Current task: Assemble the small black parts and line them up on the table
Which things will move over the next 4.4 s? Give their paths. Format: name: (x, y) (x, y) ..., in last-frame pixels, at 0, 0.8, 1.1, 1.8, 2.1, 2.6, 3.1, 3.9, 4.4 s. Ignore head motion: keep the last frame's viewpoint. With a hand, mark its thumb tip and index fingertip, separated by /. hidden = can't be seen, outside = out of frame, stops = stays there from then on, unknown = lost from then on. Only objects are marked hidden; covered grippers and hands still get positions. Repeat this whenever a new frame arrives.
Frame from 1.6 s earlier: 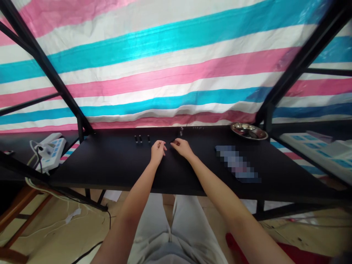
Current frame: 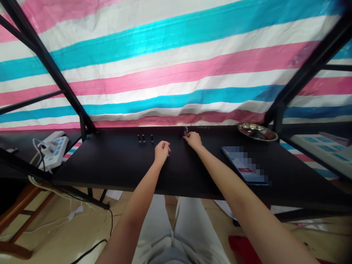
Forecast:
small black part: (152, 138) (152, 138) (154, 140) (171, 142) (170, 143) (164, 144) (164, 144) (179, 138) (182, 136)
left hand: (168, 143)/(170, 145) (161, 141)/(149, 136) (158, 138)/(157, 138) (173, 144)/(173, 142) (171, 142)/(171, 141) (166, 139)/(163, 143) (166, 140)/(164, 143) (181, 139)/(180, 139) (184, 137)/(181, 137)
right hand: (184, 137)/(186, 137) (188, 138)/(189, 133) (183, 141)/(182, 136) (177, 141)/(178, 149) (178, 141)/(178, 146) (175, 147)/(174, 146) (188, 139)/(188, 139) stops

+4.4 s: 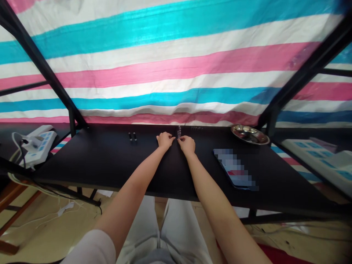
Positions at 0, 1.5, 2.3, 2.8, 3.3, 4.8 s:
small black part: (135, 136) hidden (135, 137) (154, 141) (158, 140) (159, 141)
left hand: (175, 137)/(173, 137) (146, 139)/(135, 126) (145, 140)/(137, 130) (150, 136)/(146, 135) (161, 143)/(160, 139) (163, 144)/(161, 144)
right hand: (178, 139)/(179, 139) (179, 140)/(178, 141) (178, 140)/(178, 142) (167, 142)/(166, 143) (168, 141)/(168, 147) (165, 143)/(165, 147)

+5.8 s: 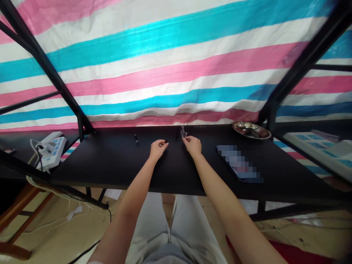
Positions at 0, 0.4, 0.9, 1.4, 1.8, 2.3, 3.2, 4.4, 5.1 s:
small black part: (166, 142) (169, 140) (176, 137) (177, 137) hidden hidden hidden hidden hidden
small black part: (136, 139) (136, 139) (136, 139) (136, 139) (136, 139) (136, 139) (161, 139) stops
left hand: (168, 144)/(166, 142) (172, 143)/(171, 141) (177, 139)/(176, 137) (178, 139)/(177, 138) (169, 138)/(167, 133) (144, 138)/(132, 138) (164, 141)/(166, 138) (163, 140)/(163, 139) (157, 136)/(157, 137)
right hand: (184, 139)/(184, 140) (183, 139)/(183, 140) (183, 139)/(183, 140) (183, 141)/(184, 139) (185, 138)/(186, 139) (185, 137)/(185, 140) (171, 141)/(169, 143) stops

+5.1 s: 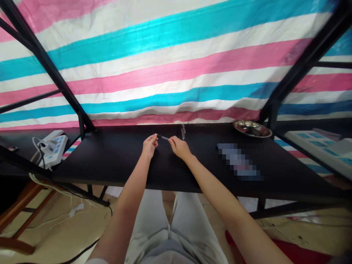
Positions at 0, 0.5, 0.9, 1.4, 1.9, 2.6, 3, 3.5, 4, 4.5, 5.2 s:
small black part: (159, 136) (164, 137) (164, 138) (164, 138) (169, 140) (176, 138) hidden hidden hidden (175, 136) (175, 136)
small clear cap: (165, 138) (164, 136) (164, 135) (166, 136) (178, 142) (184, 138) (185, 139) (185, 140) (185, 139) (180, 137) (179, 140)
left hand: (157, 134)/(157, 135) (166, 140)/(166, 140) (165, 140)/(166, 138) (166, 141)/(167, 137) (172, 142)/(171, 140) (180, 139)/(178, 138) (176, 142)/(173, 138) (175, 143)/(178, 133) (174, 139)/(174, 138) (172, 137)/(172, 135) (174, 139)/(177, 132)
right hand: (170, 140)/(169, 142) (170, 141)/(168, 142) (169, 141)/(168, 142) (168, 143)/(166, 142) (177, 143)/(177, 142) (183, 140)/(184, 141) (184, 142)/(187, 141) (186, 142)/(187, 142) (185, 142)/(186, 142) (182, 141)/(182, 142) (179, 142)/(180, 143)

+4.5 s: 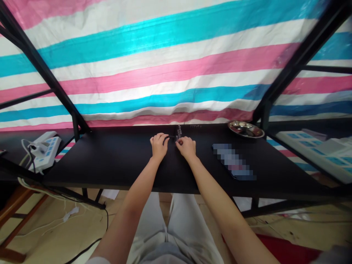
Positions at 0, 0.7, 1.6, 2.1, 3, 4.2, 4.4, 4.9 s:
small black part: (171, 137) (171, 138) (171, 139) (172, 140) (170, 138) (130, 135) (128, 138) (127, 139)
left hand: (168, 138)/(168, 136) (170, 140)/(173, 134) (171, 140)/(172, 138) (171, 140)/(172, 138) (171, 141)/(169, 135) (133, 138)/(132, 138) (130, 141)/(128, 142) (130, 144)/(129, 144)
right hand: (178, 142)/(178, 143) (175, 143)/(176, 144) (173, 143)/(174, 143) (173, 142)/(174, 143) (173, 142)/(174, 143) (171, 143)/(170, 143) (172, 143)/(171, 143) (185, 138)/(184, 138)

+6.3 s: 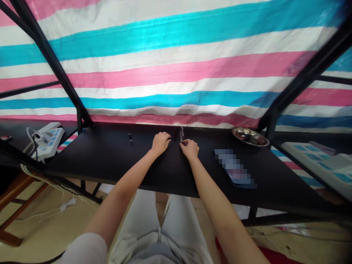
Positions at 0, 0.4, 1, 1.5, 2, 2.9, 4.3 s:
small black part: hidden (158, 140) (161, 140) (163, 141) (166, 144) (146, 138) (134, 137)
left hand: (170, 140)/(171, 139) (160, 142)/(158, 141) (160, 142)/(159, 141) (162, 143)/(163, 138) (164, 146)/(166, 142) (149, 141)/(148, 143) (137, 140)/(136, 142)
right hand: (181, 143)/(183, 143) (180, 142)/(182, 142) (171, 144)/(172, 146) (170, 146)/(172, 147) (168, 146)/(170, 147) (164, 148)/(163, 146) (167, 146)/(165, 145)

